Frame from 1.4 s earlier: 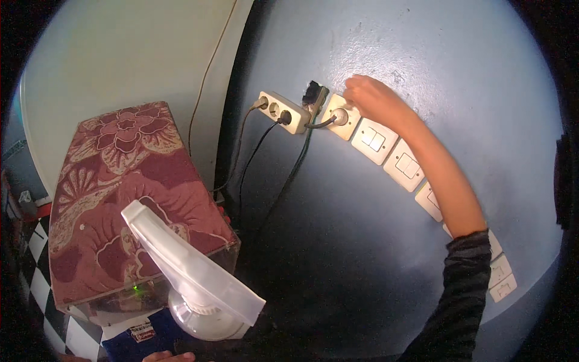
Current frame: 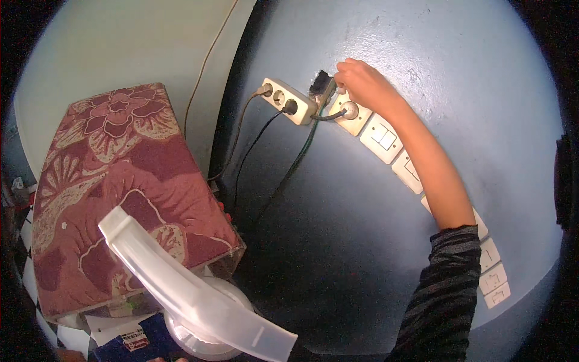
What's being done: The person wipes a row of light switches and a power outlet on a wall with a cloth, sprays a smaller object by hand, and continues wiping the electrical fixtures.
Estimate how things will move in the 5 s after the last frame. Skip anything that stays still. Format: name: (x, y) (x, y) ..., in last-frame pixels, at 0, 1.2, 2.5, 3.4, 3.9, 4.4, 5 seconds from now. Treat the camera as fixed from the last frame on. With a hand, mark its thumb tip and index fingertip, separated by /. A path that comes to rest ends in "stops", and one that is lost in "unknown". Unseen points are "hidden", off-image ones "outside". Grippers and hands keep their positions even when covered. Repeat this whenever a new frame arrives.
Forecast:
small whitish wiping cloth: (341, 89) (356, 99) (345, 88) (331, 96) (323, 100) (313, 98) (319, 97)
left hand: outside outside/(329, 334) (351, 352)/(380, 299) (351, 352)/(373, 299) (348, 354)/(373, 301) (349, 350)/(371, 295) unknown
right hand: (353, 81)/(348, 83) (361, 91)/(358, 91) (346, 79)/(346, 79) (320, 98)/(319, 97) (335, 92)/(333, 92) (330, 92)/(330, 92) (330, 90)/(328, 92)

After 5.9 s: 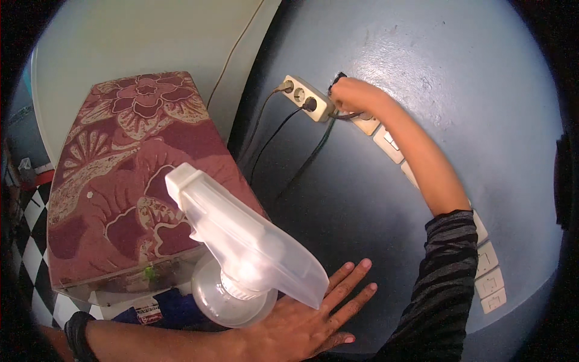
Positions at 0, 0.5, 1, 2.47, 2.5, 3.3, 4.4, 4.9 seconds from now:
small whitish wiping cloth: (354, 92) (365, 91) (349, 93) hidden hidden (375, 104) stops
right hand: (342, 95)/(341, 96) (362, 86)/(362, 85) (356, 90)/(354, 91) (369, 120)/(365, 122) (372, 116)/(368, 118) (379, 110)/(377, 107) (378, 106)/(376, 104) (374, 95)/(375, 97)

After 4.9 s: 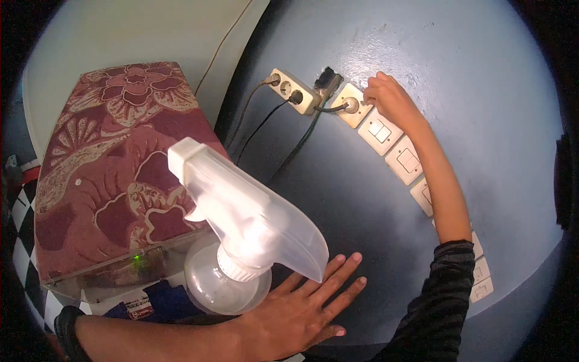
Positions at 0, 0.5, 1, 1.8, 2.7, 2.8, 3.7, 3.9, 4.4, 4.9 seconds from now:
small whitish wiping cloth: (365, 101) (352, 95) hidden hidden (335, 108) (339, 113) (330, 100) (327, 97) (341, 115) (356, 114)
right hand: (368, 95)/(370, 97) (354, 89)/(356, 91) (353, 88)/(357, 89) (358, 127)/(358, 126) (337, 134)/(338, 113) (339, 138)/(341, 116) (323, 136)/(328, 111) (321, 134)/(327, 108) (332, 142)/(335, 121) (347, 144)/(355, 123)

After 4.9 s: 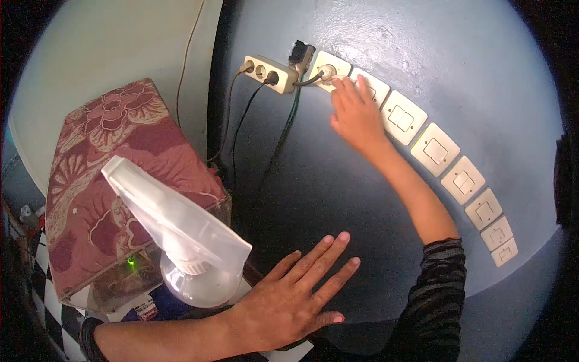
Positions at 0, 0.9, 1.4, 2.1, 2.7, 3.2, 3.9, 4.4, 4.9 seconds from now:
small whitish wiping cloth: (337, 81) (314, 74) (326, 84) (311, 76) (313, 77) (313, 83) (342, 88) (341, 85) (351, 61)
right hand: (335, 113)/(338, 89) (317, 111)/(319, 91) (322, 117)/(326, 97) (320, 106)/(321, 100) (316, 107)/(316, 102) (318, 109)/(319, 104) (338, 120)/(340, 110) (326, 115)/(331, 104) (330, 100)/(336, 88)

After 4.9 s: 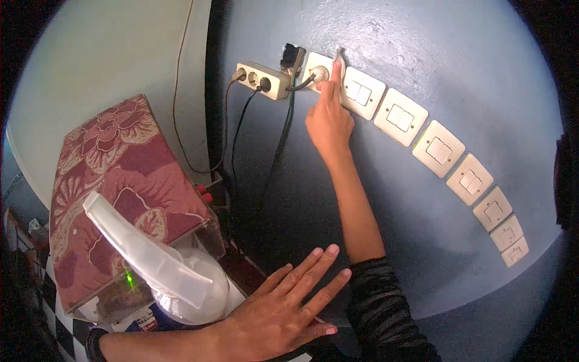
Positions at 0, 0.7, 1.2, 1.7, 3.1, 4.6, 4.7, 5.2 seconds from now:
small whitish wiping cloth: (339, 62) (330, 74) (328, 54) (313, 59) (290, 73) (302, 68) (305, 64) (317, 65)
left hand: (334, 329)/(353, 269) (333, 327)/(348, 266) (337, 328)/(351, 270) (341, 326)/(355, 270) (344, 322)/(352, 265) (335, 327)/(343, 268) (336, 327)/(343, 267) (345, 318)/(353, 262)
right hand: (321, 104)/(326, 91) (317, 116)/(318, 100) (330, 83)/(327, 64) (333, 60)/(338, 63) (305, 66)/(308, 67) (316, 58)/(318, 58) (320, 59)/(322, 59) (326, 56)/(327, 58)

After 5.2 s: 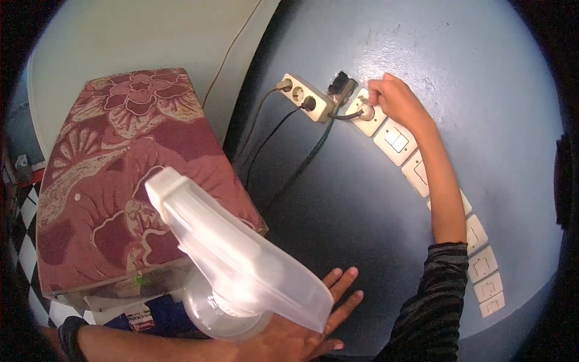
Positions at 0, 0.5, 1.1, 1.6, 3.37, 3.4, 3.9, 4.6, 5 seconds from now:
small whitish wiping cloth: (365, 101) (374, 112) (372, 119) (368, 130) (358, 123) (359, 123) (376, 120) (376, 99) (349, 94)
left hand: (344, 342)/(362, 291) (340, 348)/(362, 297) (340, 346)/(362, 295) (342, 345)/(366, 293) (340, 348)/(364, 294) (340, 348)/(365, 295) (342, 351)/(368, 303) (339, 348)/(365, 301) (343, 347)/(367, 297)
right hand: (376, 96)/(377, 98) (388, 104)/(385, 104) (374, 136)/(371, 129) (367, 155)/(367, 140) (354, 150)/(356, 126) (357, 149)/(359, 126) (371, 154)/(371, 123) (381, 118)/(381, 99) (364, 90)/(356, 79)

